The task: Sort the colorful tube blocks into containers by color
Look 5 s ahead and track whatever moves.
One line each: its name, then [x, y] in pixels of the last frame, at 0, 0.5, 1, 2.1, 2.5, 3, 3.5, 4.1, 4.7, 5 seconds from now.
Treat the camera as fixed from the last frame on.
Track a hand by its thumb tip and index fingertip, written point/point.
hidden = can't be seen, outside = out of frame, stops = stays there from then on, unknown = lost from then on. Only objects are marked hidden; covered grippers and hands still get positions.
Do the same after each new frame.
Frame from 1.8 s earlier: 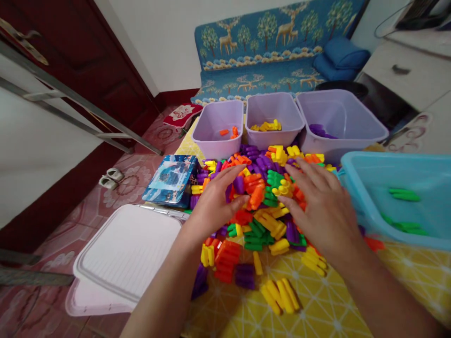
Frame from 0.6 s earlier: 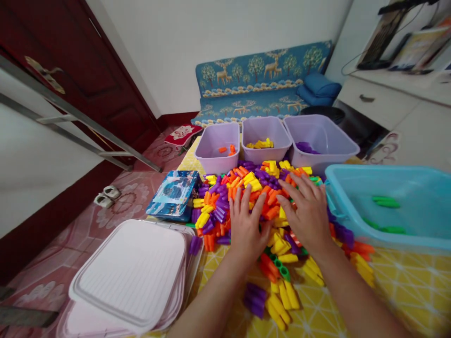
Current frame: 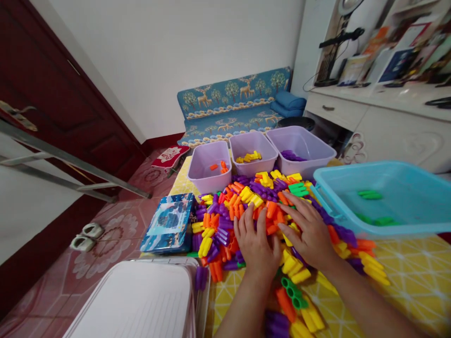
pile of colorful tube blocks: [268, 228] [268, 230] [274, 227] [285, 237] [278, 233] stops
purple tube block: hidden hidden [259, 190] [259, 190] [259, 190] [298, 143] [293, 157] stops
green tube block: [299, 190] [299, 190] [299, 190] [299, 190] [299, 190] [299, 190] [297, 197] [275, 215] [274, 216] [279, 217]
left hand: [271, 233]/[266, 209] [270, 233]/[266, 211] [268, 233]/[265, 211] [277, 232]/[259, 209] [277, 231]/[263, 210] [270, 231]/[265, 212] [271, 229]/[264, 212] [262, 230]/[262, 221] [264, 228]/[257, 211] [267, 230]/[263, 212]
right hand: [281, 224]/[277, 205] [280, 225]/[277, 206] [280, 225]/[277, 206] [292, 215]/[288, 199] [261, 196]/[254, 180] [294, 150]/[299, 132] [307, 196]/[288, 189] [286, 213]/[261, 198] [278, 208]/[264, 199] [277, 199]/[269, 194]

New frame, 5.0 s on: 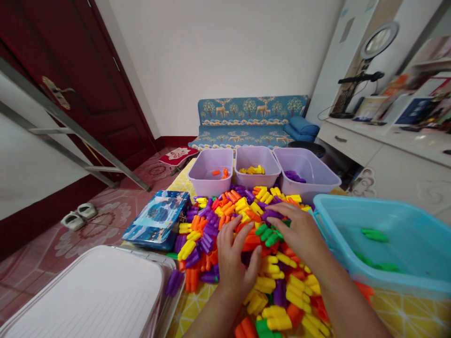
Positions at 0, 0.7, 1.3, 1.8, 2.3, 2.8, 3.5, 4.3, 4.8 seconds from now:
green tube block: [268, 235] [272, 228] [267, 228] [275, 229] [269, 225] [272, 226] [283, 242] stops
purple tube block: [273, 216] [291, 232] [284, 232] [299, 176] stops
purple tube block: hidden hidden hidden hidden hidden hidden hidden [219, 228] [241, 201]
purple tube block: hidden hidden hidden hidden hidden hidden hidden [213, 228] [234, 206]
left hand: [254, 246]/[252, 225] [250, 249]/[265, 246] [250, 249]/[264, 246] [249, 250]/[265, 246] [250, 250]/[265, 246] [250, 250]/[265, 247] [232, 245]/[241, 222] [220, 233]/[228, 220] [241, 206]/[242, 196]
right hand: [271, 215]/[264, 208] [288, 224]/[280, 217] [286, 222]/[277, 219] [279, 219]/[272, 204] [265, 225]/[255, 207] [268, 224]/[258, 206] [266, 233]/[253, 214] [264, 234]/[254, 215] [261, 235]/[256, 210]

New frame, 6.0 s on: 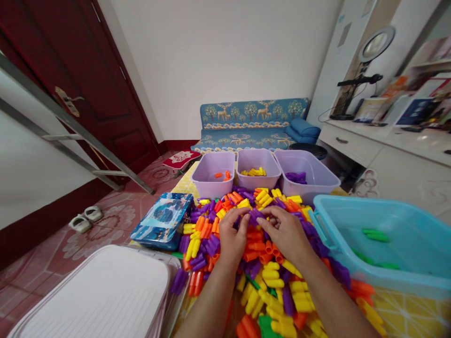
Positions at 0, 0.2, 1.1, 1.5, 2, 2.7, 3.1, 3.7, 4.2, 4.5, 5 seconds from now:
purple tube block: [256, 217] [256, 218] [265, 209] [277, 209] [275, 233] [274, 229] [278, 237] [281, 236] [274, 227] [277, 237] [310, 176]
purple tube block: [240, 221] [240, 221] [240, 224] [239, 224] [238, 224] [239, 216] [239, 216] [238, 214] [242, 209] stops
left hand: [248, 215]/[251, 211] [246, 213]/[250, 211] [251, 217]/[253, 214] [247, 220]/[252, 215] [241, 230]/[247, 217] [244, 215]/[244, 210] [246, 215]/[245, 209] [237, 220]/[241, 215] [241, 217]/[241, 213] [243, 215]/[240, 209] [244, 215]/[240, 209]
right hand: [260, 219]/[258, 216] [261, 220]/[256, 208] [269, 213]/[265, 202] [280, 208]/[279, 193] [282, 228]/[271, 228] [277, 227]/[271, 228] [280, 233]/[278, 237] [283, 230]/[284, 236] [278, 224]/[277, 228] [277, 230]/[278, 236] [290, 201]/[301, 178]

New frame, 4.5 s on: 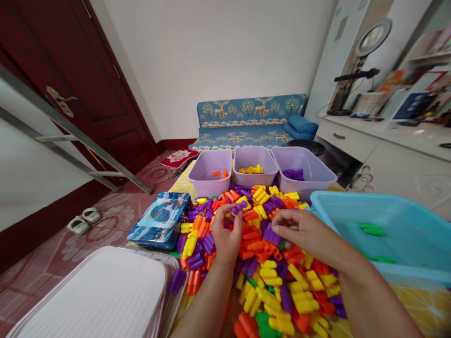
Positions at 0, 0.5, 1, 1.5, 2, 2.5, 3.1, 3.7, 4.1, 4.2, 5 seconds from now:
purple tube block: [273, 234] [305, 173] [295, 174] [295, 174] hidden hidden hidden hidden hidden hidden hidden
purple tube block: [238, 207] [240, 209] [247, 218] [263, 231] [299, 175] [299, 175] [299, 175] [299, 175] [299, 175] [299, 175] hidden
purple tube block: hidden hidden hidden hidden hidden hidden [258, 216] [257, 222] [254, 213] [252, 214] [308, 169]
left hand: [240, 213]/[236, 207] [241, 213]/[237, 207] [247, 218]/[250, 211] [245, 217]/[250, 212] [244, 215]/[248, 213] [239, 212]/[241, 202] [230, 213]/[237, 206] [235, 213]/[242, 211] [249, 217]/[246, 205] [249, 217]/[249, 209] [241, 213]/[246, 213]
right hand: [273, 227]/[274, 233] [286, 198]/[297, 174] [255, 222]/[250, 216] [266, 221]/[267, 222] [278, 203]/[279, 192] [260, 216]/[267, 198] [264, 222]/[250, 207] [260, 226]/[247, 212] [257, 217]/[254, 203] [256, 219]/[251, 205] [296, 191]/[304, 175]

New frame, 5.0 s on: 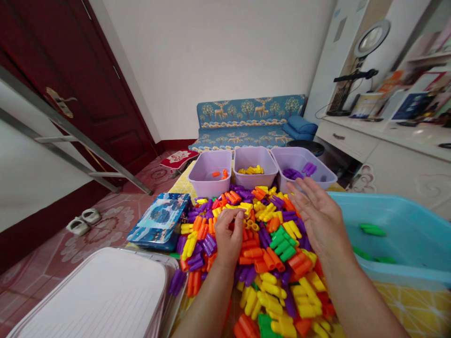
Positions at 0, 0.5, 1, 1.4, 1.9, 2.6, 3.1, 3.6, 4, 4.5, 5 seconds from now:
purple tube block: [309, 170] [296, 175] [296, 175] hidden hidden hidden hidden hidden hidden hidden hidden
yellow tube block: [266, 213] [264, 215] [256, 217] [255, 218] [266, 179] [256, 170] stops
orange tube block: hidden hidden hidden [235, 197] [235, 197] [235, 197] [235, 197] [238, 198] [250, 213] [257, 214] [263, 211]
orange tube block: hidden hidden hidden [230, 199] [230, 199] [230, 199] [230, 199] [239, 204] [245, 208] [252, 209] [254, 214]
left hand: [242, 214]/[247, 214] [242, 214]/[248, 216] [243, 214]/[249, 215] [244, 215]/[249, 215] [241, 213]/[247, 215] [242, 214]/[247, 216] [241, 213]/[247, 212] [236, 206]/[246, 197] [242, 208]/[248, 205] [249, 209]/[255, 207] [255, 220]/[257, 208]
right hand: [297, 192]/[304, 176] [266, 223]/[262, 205] [260, 225]/[253, 209] [257, 223]/[249, 212] [274, 182]/[268, 173] [263, 216]/[254, 209] [250, 226]/[253, 230] [249, 226]/[252, 228] [248, 225]/[251, 225] [250, 220]/[251, 210] [260, 214]/[259, 206]

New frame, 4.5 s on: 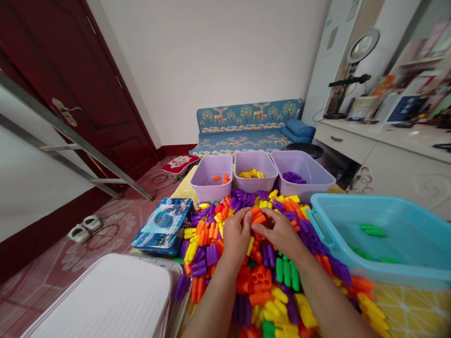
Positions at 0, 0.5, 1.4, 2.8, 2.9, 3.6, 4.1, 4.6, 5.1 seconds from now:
orange tube block: [254, 212] [256, 217] [253, 215] [250, 213] [250, 214] [242, 210] [243, 211] [244, 211] [250, 216]
left hand: [250, 213]/[256, 210] [257, 223]/[259, 211] [255, 215]/[256, 219] [250, 214]/[253, 214] [250, 213]/[252, 214] [242, 209]/[246, 210] [242, 210]/[247, 211] [243, 210]/[247, 210] [252, 214]/[255, 207]
right hand: [252, 223]/[253, 213] [261, 217]/[260, 209] [262, 215]/[260, 209] [260, 216]/[259, 212] [259, 216]/[259, 211] [259, 215]/[257, 211] [260, 214]/[258, 211] [261, 215]/[261, 211] [258, 216]/[256, 210]

